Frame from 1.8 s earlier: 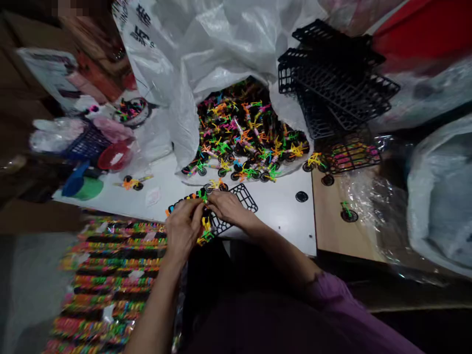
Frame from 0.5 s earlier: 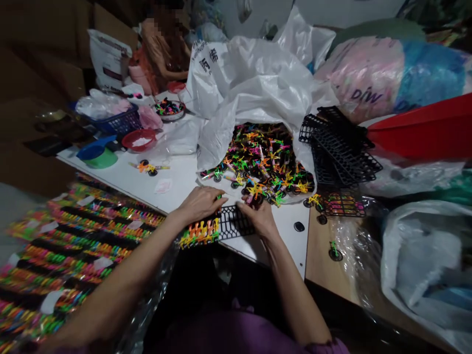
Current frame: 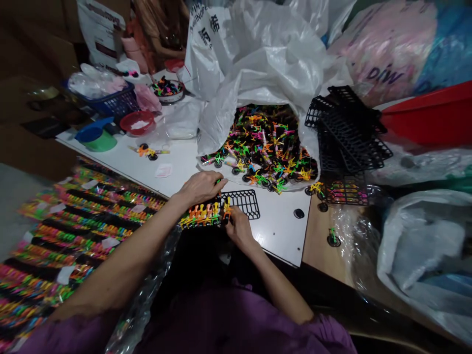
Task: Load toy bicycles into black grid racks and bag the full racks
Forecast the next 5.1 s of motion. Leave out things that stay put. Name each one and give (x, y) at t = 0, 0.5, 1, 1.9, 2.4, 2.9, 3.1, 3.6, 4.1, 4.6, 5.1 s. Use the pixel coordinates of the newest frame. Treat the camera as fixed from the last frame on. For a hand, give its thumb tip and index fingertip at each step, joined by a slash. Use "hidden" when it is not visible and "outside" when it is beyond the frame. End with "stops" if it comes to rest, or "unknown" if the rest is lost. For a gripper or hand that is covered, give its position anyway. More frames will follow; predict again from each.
black grid rack: (221, 209) (224, 202) (218, 198) (215, 200) (217, 200) (219, 198) (220, 198) (220, 201) (215, 204) (215, 199) (218, 193)
yellow toy bicycle: (226, 210) (223, 206) (215, 201) (215, 201) (215, 201) hidden hidden hidden hidden hidden hidden
yellow toy bicycle with green handlebar: hidden (243, 166) (248, 163) (232, 177) (236, 176) (235, 179) (227, 181) (222, 178) (217, 171) stops
green toy bicycle: hidden hidden hidden hidden (217, 156) (217, 156) (217, 156) (217, 156) (210, 157) (233, 165) (230, 194)
left hand: (228, 180)/(225, 180) (226, 221)/(229, 216) (217, 212)/(221, 208) (209, 212)/(207, 209) (216, 210)/(214, 211) (219, 186)/(223, 183) (220, 185)/(225, 184) (226, 187)/(225, 188) (222, 189)/(223, 191) (222, 184)/(221, 186) (220, 176)/(219, 176)
right hand: (229, 219)/(224, 217) (227, 218)/(223, 217) (256, 179)/(250, 177) (239, 183)/(238, 183) (239, 183)/(242, 184) (227, 188)/(229, 188) (225, 191)/(223, 188) (225, 191)/(221, 190) (213, 160)/(209, 159) (235, 173)/(235, 174) (225, 198)/(224, 197)

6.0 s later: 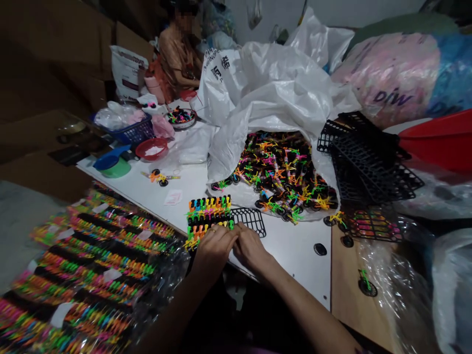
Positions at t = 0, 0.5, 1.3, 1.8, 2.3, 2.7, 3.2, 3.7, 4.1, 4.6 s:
black grid rack: (226, 224) (220, 229) (222, 233) (226, 230) (225, 232) (227, 232) (229, 231) (227, 234) stops
green toy bicycle: (231, 226) (232, 236) (232, 236) (232, 236) (232, 236) (232, 236) (232, 236) hidden hidden hidden
blue toy bicycle with orange handlebar: hidden hidden hidden hidden (242, 178) (254, 194) (261, 210) (244, 210) (239, 214) (238, 213)
left hand: (235, 237)/(239, 231) (196, 220)/(196, 212) (202, 221)/(204, 218) (200, 221)/(201, 211) (171, 222)/(172, 216) (232, 218)/(231, 214) (235, 215)/(234, 213) (237, 215)/(240, 212) (243, 220)/(241, 208) (240, 216)/(238, 218)
right hand: (234, 238)/(231, 237) (239, 230)/(237, 231) (213, 216)/(215, 215) (242, 185)/(241, 183) (241, 179)/(245, 177) (250, 200)/(250, 201) (257, 213)/(258, 213) (243, 220)/(236, 213) (243, 223)/(234, 213) (238, 220)/(233, 218)

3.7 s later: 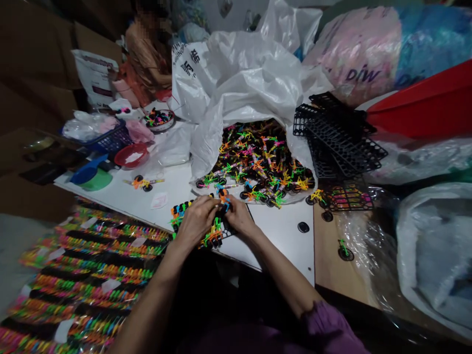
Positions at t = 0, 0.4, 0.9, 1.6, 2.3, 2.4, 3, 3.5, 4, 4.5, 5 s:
black grid rack: (211, 226) (211, 225) (215, 228) (207, 229) (209, 231) (209, 232) (205, 232) (204, 228) (210, 228) (199, 233) (203, 234)
blue toy bicycle with orange handlebar: (225, 202) (220, 206) (219, 205) (209, 204) (209, 204) (209, 204) (209, 204) (209, 204) (209, 204) hidden hidden
blue toy bicycle with green handlebar: (221, 190) (221, 190) (221, 190) (225, 195) (229, 227) (222, 233) (216, 231) (214, 224) stops
left hand: (217, 207)/(221, 204) (225, 211)/(222, 201) (222, 208)/(220, 211) (215, 214)/(215, 214) (219, 199)/(212, 205) (216, 197)/(211, 198) (223, 242)/(224, 236) (218, 237)/(220, 242) (174, 258)/(170, 245) (181, 254)/(177, 239) (191, 246)/(199, 237)
right hand: (227, 212)/(220, 206) (228, 214)/(218, 206) (223, 213)/(219, 211) (230, 198)/(232, 196) (223, 235)/(221, 232) (225, 240)/(220, 238) (225, 239)/(221, 239) (221, 238)/(220, 239) (222, 236)/(221, 238) (205, 245)/(203, 235) (201, 245)/(198, 240)

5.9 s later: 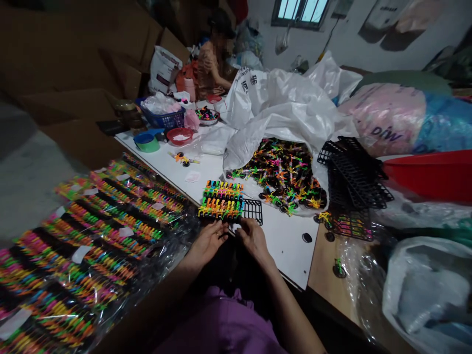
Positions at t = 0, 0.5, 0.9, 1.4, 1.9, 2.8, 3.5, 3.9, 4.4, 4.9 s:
black grid rack: (232, 209) (231, 210) (238, 206) (241, 203) (240, 203) (236, 202) stops
blue toy bicycle with red handlebar: hidden hidden hidden hidden (271, 196) (265, 192) (251, 188) stops
left hand: (223, 222)/(222, 224) (223, 228)/(225, 228) (247, 217)/(249, 208) (245, 216)/(247, 214) (243, 217)/(245, 214) (244, 195)/(242, 195) (245, 196)/(243, 198) stops
right hand: (240, 229)/(239, 221) (237, 232)/(236, 224) (255, 229)/(251, 222) (272, 193)/(268, 190) (283, 193)/(278, 194) (270, 185)/(267, 188) (264, 180)/(260, 177) (258, 188)/(257, 186) (261, 172)/(258, 173) (263, 172)/(261, 173)

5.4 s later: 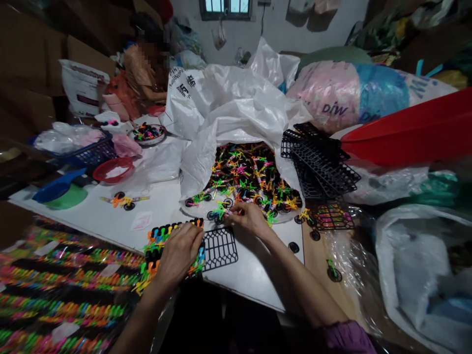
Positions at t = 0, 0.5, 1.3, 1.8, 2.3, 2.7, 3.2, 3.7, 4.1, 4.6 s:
black grid rack: (193, 252) (194, 266) (193, 263) (192, 258) (194, 260) (194, 257) (187, 251) (186, 251) (185, 253) (196, 262)
green toy bicycle with yellow handlebar: (221, 211) (216, 228) (223, 234) (209, 232) (209, 226) (204, 226) stops
orange toy bicycle: hidden hidden hidden hidden hidden (230, 188) (235, 200) (223, 219) (245, 261) (239, 219)
left hand: (205, 234)/(204, 235) (222, 236)/(218, 225) (207, 240)/(210, 238) (212, 241)/(213, 234) (210, 237)/(213, 234) (208, 242)/(213, 240) (202, 234)/(203, 232) (203, 229)/(202, 227) (203, 231)/(202, 229) (214, 237)/(215, 239)
right hand: (228, 218)/(229, 216) (224, 240)/(225, 236) (215, 241)/(214, 237) (213, 243)/(208, 240) (213, 239)/(211, 236) (232, 190)/(233, 194) (243, 202)/(242, 200) (228, 234)/(233, 236) (257, 278)/(257, 279) (236, 232)/(235, 226)

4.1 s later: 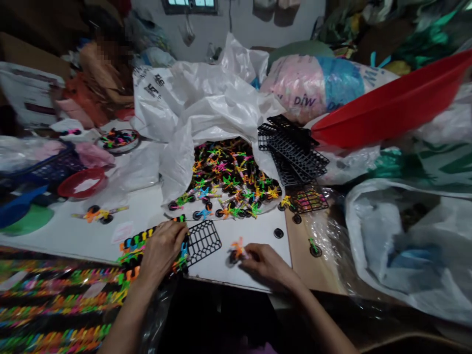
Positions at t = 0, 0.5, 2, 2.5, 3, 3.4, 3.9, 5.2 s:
black grid rack: (176, 250) (188, 257) (182, 244) (182, 248) (184, 246) (187, 246) (182, 246) (178, 254)
orange toy bicycle: (237, 250) (229, 211) (125, 201) stops
blue toy bicycle with pink handlebar: hidden hidden (223, 215) (213, 237) (204, 248) (208, 244) (203, 244) (195, 251)
left hand: (192, 227)/(191, 226) (203, 231)/(205, 233) (196, 224)/(199, 224) (196, 261)/(203, 254) (204, 260)/(208, 253) (206, 256)/(211, 250) (201, 257)/(205, 248) (192, 276)/(192, 262)
right hand: (248, 261)/(248, 263) (223, 223)/(223, 218) (227, 226)/(226, 227) (209, 250)/(210, 251) (209, 257)/(206, 257) (212, 253)/(210, 252) (210, 243)/(208, 242) (204, 217)/(205, 216)

